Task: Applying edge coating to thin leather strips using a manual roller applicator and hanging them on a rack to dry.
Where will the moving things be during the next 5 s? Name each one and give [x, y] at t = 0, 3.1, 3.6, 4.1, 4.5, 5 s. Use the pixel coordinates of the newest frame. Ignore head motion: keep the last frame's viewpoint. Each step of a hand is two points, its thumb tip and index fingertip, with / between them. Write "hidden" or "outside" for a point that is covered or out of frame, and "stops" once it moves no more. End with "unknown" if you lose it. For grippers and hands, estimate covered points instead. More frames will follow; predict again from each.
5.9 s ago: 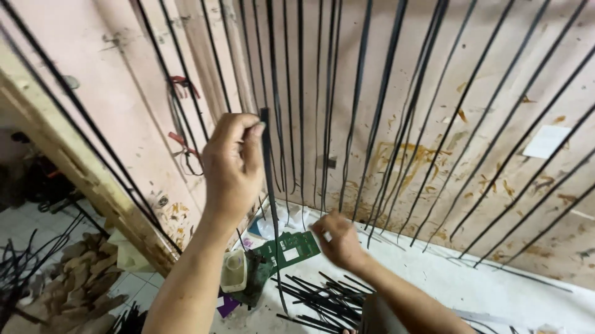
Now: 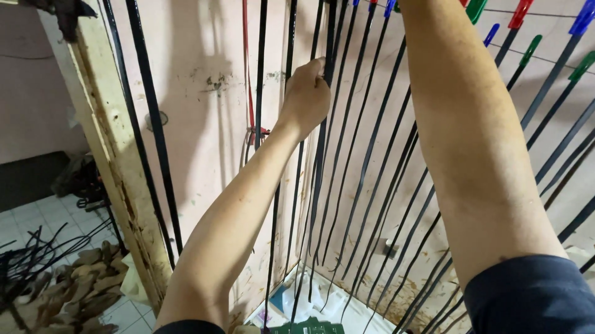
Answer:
left hand: [315, 83]/[323, 57] [444, 66]/[469, 2] [464, 109]/[502, 40] [522, 318]/[540, 270] outside outside

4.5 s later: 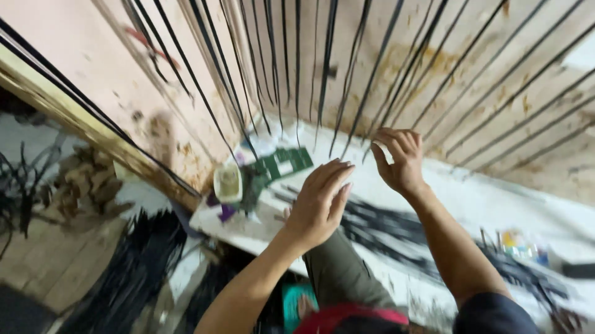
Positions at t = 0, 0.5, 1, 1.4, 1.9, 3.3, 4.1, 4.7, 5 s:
black leather strip: hidden hidden hidden hidden [370, 237] [454, 278] outside outside outside
left hand: [350, 187]/[356, 166] [347, 228]/[349, 223] [366, 258]/[361, 262] [386, 278]/[383, 284] [399, 287]/[396, 290] [441, 276]/[442, 273] outside outside outside
right hand: [372, 144]/[374, 137] [373, 214]/[372, 211] [369, 237]/[370, 232] [367, 240]/[367, 236] [369, 239]/[368, 236] [469, 282]/[469, 279] outside outside outside

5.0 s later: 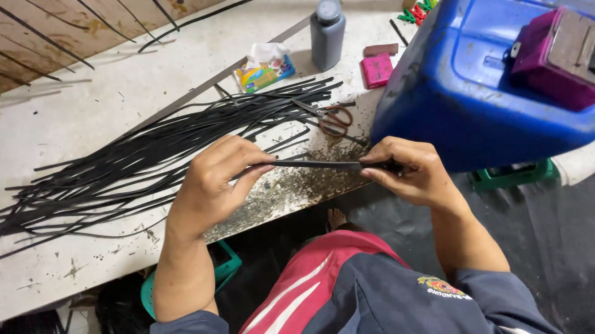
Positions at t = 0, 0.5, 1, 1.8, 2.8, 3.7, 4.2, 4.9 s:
black leather strip: [316, 164] [354, 150] [351, 143] [331, 137] [290, 137] [303, 78] [292, 143] [245, 112]
left hand: [272, 166]/[277, 161] [333, 150]/[338, 147] [338, 143]/[340, 139] [306, 140]/[312, 133] [193, 142]/[187, 138] [239, 144]/[236, 139] [283, 145]/[287, 133] [275, 138]/[271, 122]
right hand: [361, 169]/[363, 163] [376, 157]/[376, 149] [377, 149]/[378, 144] [364, 143]/[364, 136] [376, 148]/[385, 140] [369, 143]/[377, 139] [308, 146]/[303, 140] [320, 112]/[324, 103]

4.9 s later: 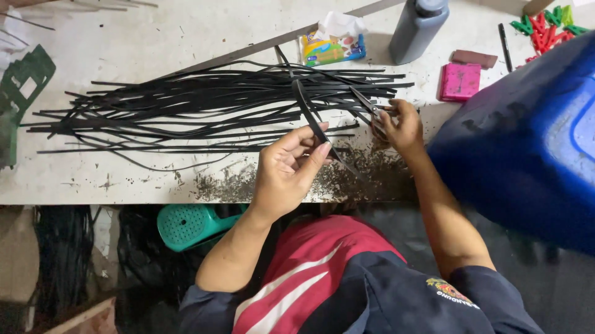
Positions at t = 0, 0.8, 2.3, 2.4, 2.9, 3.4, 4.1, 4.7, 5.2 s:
black leather strip: [306, 107] [326, 105] [340, 101] [341, 101] [344, 99] [347, 103] [344, 107] [338, 119] [366, 119]
red-handled scissors: [375, 113] [381, 146] [373, 195] [373, 194] [372, 194] [369, 190] [374, 179] [398, 111] [407, 122]
left hand: [328, 146]/[330, 126] [337, 155]/[319, 103] [346, 153]/[352, 121] [346, 154]/[353, 121] [349, 154]/[354, 120] [350, 158]/[354, 123] [347, 162]/[343, 123] [341, 152]/[324, 108] [372, 145]/[356, 98]
right hand: [380, 112]/[388, 103] [371, 172]/[374, 146] [362, 215]/[357, 177] [362, 213]/[357, 176] [361, 209]/[359, 176] [355, 206]/[353, 171] [363, 195]/[362, 167] [395, 120]/[403, 104] [399, 150]/[387, 135]

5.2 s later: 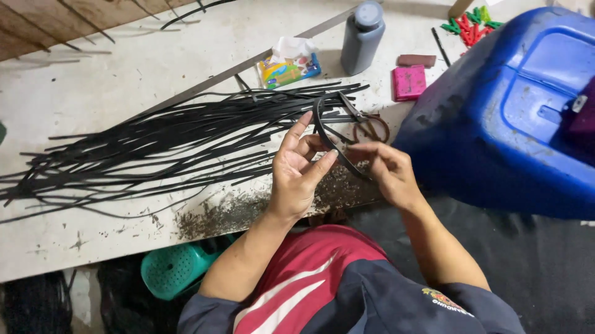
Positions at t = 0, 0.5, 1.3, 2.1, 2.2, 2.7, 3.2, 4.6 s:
black leather strip: [324, 133] [372, 126] [516, 184] outside outside outside outside outside
left hand: [333, 156]/[311, 116] [392, 168]/[387, 158] [472, 157]/[481, 157] outside outside outside outside outside
right hand: [362, 155]/[349, 144] [404, 179]/[404, 169] [570, 232]/[581, 231] outside outside outside outside outside

